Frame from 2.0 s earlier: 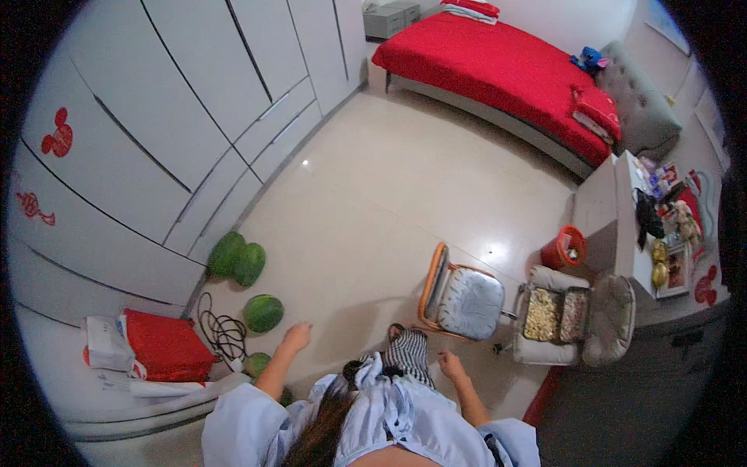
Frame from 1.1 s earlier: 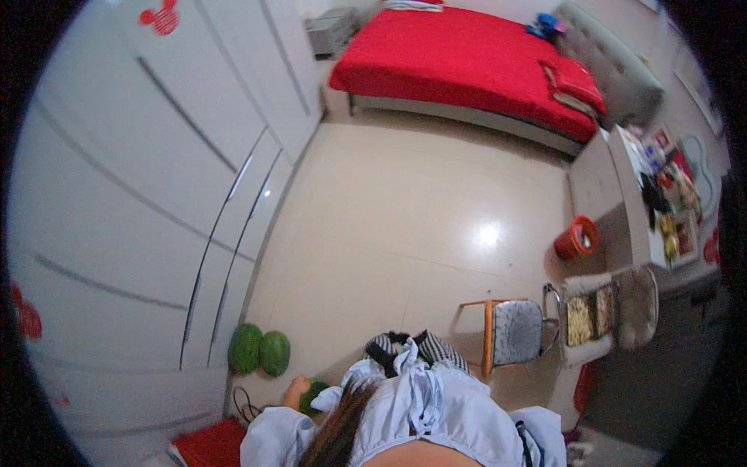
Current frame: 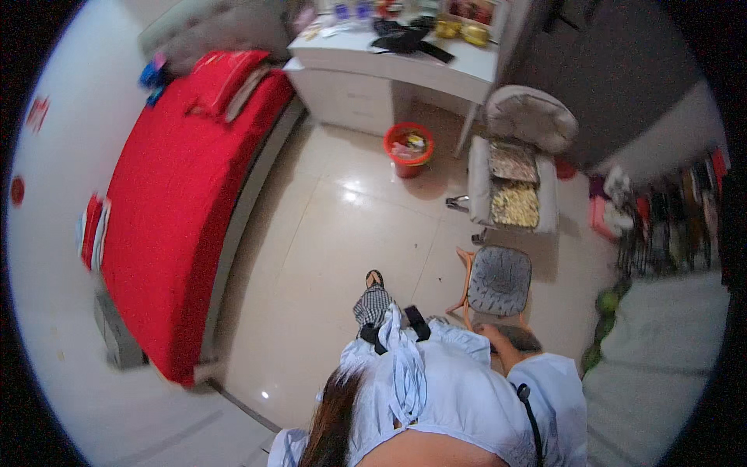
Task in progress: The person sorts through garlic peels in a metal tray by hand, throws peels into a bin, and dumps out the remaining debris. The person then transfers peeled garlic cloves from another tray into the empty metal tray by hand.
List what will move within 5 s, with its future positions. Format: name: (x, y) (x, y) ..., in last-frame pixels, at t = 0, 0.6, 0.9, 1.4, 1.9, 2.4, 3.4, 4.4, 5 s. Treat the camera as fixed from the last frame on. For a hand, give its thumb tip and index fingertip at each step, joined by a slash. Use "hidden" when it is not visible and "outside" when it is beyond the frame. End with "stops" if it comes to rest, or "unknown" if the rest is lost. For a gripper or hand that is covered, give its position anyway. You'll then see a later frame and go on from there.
metal tray of garlic peels: (512, 161) (512, 161) (507, 164) (510, 169) (465, 149) (405, 116) (400, 121) (398, 132) (393, 135)
handful of garlic peels: hidden hidden hidden hidden hidden hidden (415, 127) (438, 141) (431, 152)
left hand: (336, 387)/(337, 388) (309, 236)/(312, 236) (303, 263)/(309, 263) (321, 224)/(322, 229) (421, 158)/(418, 152) (385, 167)/(387, 158) (386, 163)/(384, 154) (374, 154)/(368, 145) (371, 156)/(366, 150)
right hand: (473, 331)/(476, 328) (491, 231)/(492, 231) (496, 193)/(495, 200) (496, 208)/(502, 212) (478, 203)/(482, 202) (413, 145)/(422, 125) (422, 117)/(417, 119) (439, 132)/(434, 131) (429, 147)/(426, 144)

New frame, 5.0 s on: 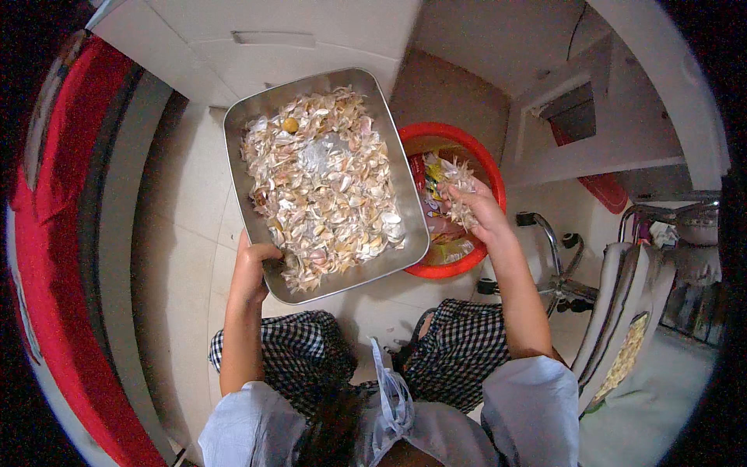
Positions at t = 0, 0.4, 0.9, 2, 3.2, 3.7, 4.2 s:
metal tray of garlic peels: (324, 184) (323, 192) (326, 196) (317, 195) (311, 193) (317, 198) (317, 196)
handful of garlic peels: hidden hidden hidden (343, 200) (436, 222) hidden hidden
left hand: (276, 246)/(274, 219) (274, 249)/(272, 215) (289, 250)/(288, 206) (285, 250)/(283, 203) (282, 251)/(278, 217) (290, 246)/(288, 208) (284, 250)/(285, 205)
right hand: (451, 183)/(445, 172) (441, 187)/(449, 159) (358, 188)/(370, 144) (351, 168)/(323, 170) (444, 196)/(442, 195) (311, 199)/(308, 177) (318, 182)/(320, 175)

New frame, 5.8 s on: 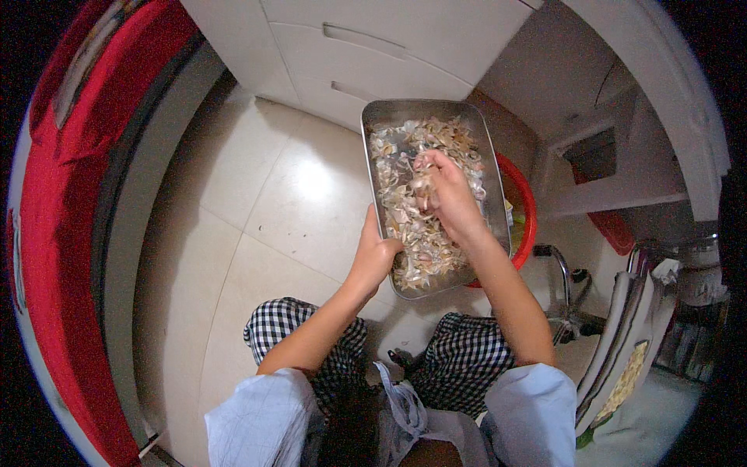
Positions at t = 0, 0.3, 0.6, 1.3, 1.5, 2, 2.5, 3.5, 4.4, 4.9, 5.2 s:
handful of garlic peels: (425, 187) (486, 203) (553, 224) hidden hidden hidden hidden hidden hidden hidden hidden
handful of garlic peels: hidden hidden hidden hidden hidden hidden (412, 238) (467, 206) (525, 225) (517, 224) (509, 234)
left hand: (399, 240)/(392, 197) (399, 239)/(392, 202) (395, 245)/(384, 208) (394, 248)/(387, 203) (398, 246)/(391, 210) (403, 241)/(394, 208) (405, 228)/(395, 201) (401, 225)/(390, 200) (395, 232)/(384, 208) stops
right hand: (426, 164)/(419, 159) (493, 176)/(485, 174) (554, 207)/(548, 202) (511, 219)/(506, 208) (495, 206)/(493, 197) (450, 203)/(456, 176) (410, 237)/(411, 216) (485, 182)/(452, 169) (529, 213)/(518, 217) (521, 223)/(511, 216) (517, 219)/(511, 220)

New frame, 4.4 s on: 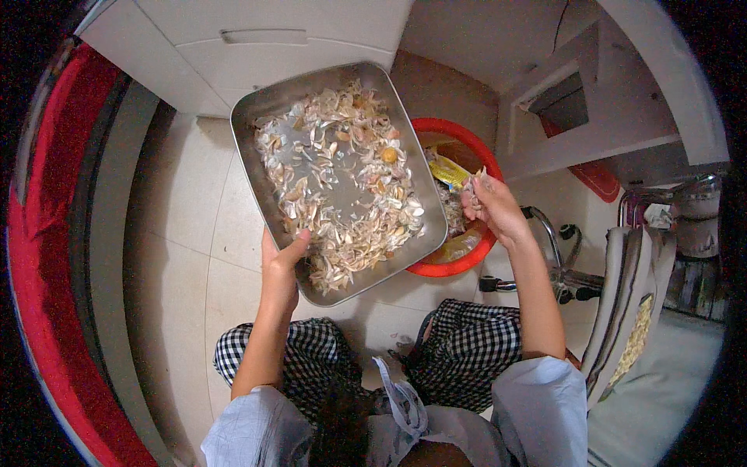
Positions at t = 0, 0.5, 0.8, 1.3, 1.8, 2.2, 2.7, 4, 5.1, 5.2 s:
handful of garlic peels: (474, 193) (463, 193) (456, 207) hidden hidden hidden hidden hidden hidden hidden
handful of garlic peels: hidden hidden hidden hidden hidden (354, 237) (365, 209) (460, 197) hidden hidden
left hand: (305, 229)/(295, 206) (306, 231)/(295, 206) (308, 233)/(297, 208) (310, 227)/(301, 202) (300, 215)/(304, 197) (302, 219)/(299, 201) (302, 222)/(298, 200) (298, 225)/(289, 211) (290, 214)/(298, 200) (292, 215)/(298, 201)
right hand: (475, 177)/(463, 185) (466, 190)/(454, 185) (461, 188)/(455, 191) (460, 191)/(452, 163) (347, 268)/(351, 230) (341, 242)/(337, 227) (376, 180)/(341, 185) (470, 190)/(459, 186) (406, 229)/(404, 217) (407, 231)/(405, 219)

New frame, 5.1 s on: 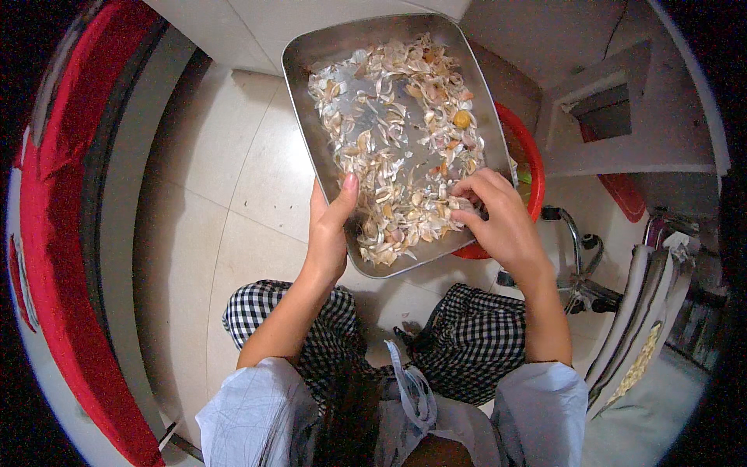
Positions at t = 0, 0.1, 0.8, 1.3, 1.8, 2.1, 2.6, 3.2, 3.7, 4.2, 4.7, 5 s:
metal tray of garlic peels: (397, 140) (397, 143) (407, 147) (424, 159) (419, 161) (420, 163) (417, 164) (406, 156) (398, 151) (405, 154) (424, 158) (421, 155)
round yellow garlic piece: (462, 119) (462, 119) (462, 119) (462, 119) (481, 155) (475, 158) (477, 171) (511, 185) (534, 196) hidden hidden hidden
left hand: (348, 171)/(353, 157) (350, 173)/(353, 159) (360, 172)/(364, 157) (377, 184)/(375, 164) (376, 192)/(372, 168) stops
right hand: (465, 206)/(465, 194) (466, 208)/(466, 196) (447, 203)/(444, 186) (434, 191)/(437, 178) (489, 168)/(486, 140) (478, 164)/(482, 137) (504, 158)/(471, 143) (442, 200)/(446, 185) (562, 168)/(521, 156) (531, 183)/(528, 166) (487, 211)/(484, 194) (475, 211)/(478, 196)

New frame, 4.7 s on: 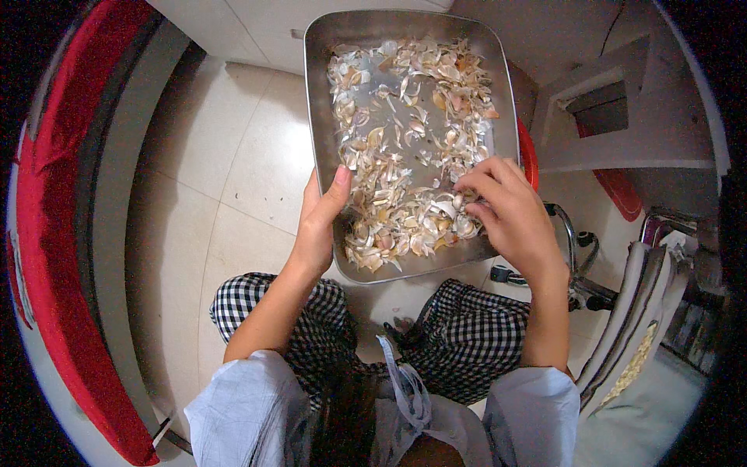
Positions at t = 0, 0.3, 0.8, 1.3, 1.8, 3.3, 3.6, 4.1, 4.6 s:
small garlic cloves: (460, 200) (455, 195) (501, 173) hidden hidden (509, 170) (513, 196) (552, 201) hidden
left hand: (339, 162)/(353, 150) (343, 160)/(355, 148) (338, 155)/(349, 148) (340, 156)/(351, 147) (341, 158)/(351, 147) (342, 156)/(350, 146) (340, 159)/(350, 151) (353, 168)/(360, 158) unknown
right hand: (479, 200)/(474, 182) (465, 201)/(469, 184) (514, 170)/(483, 163) (473, 210)/(468, 202) (455, 214)/(458, 200) (523, 162)/(498, 155) (552, 160)/(490, 152) (578, 177)/(540, 172) (522, 196)/(513, 212)

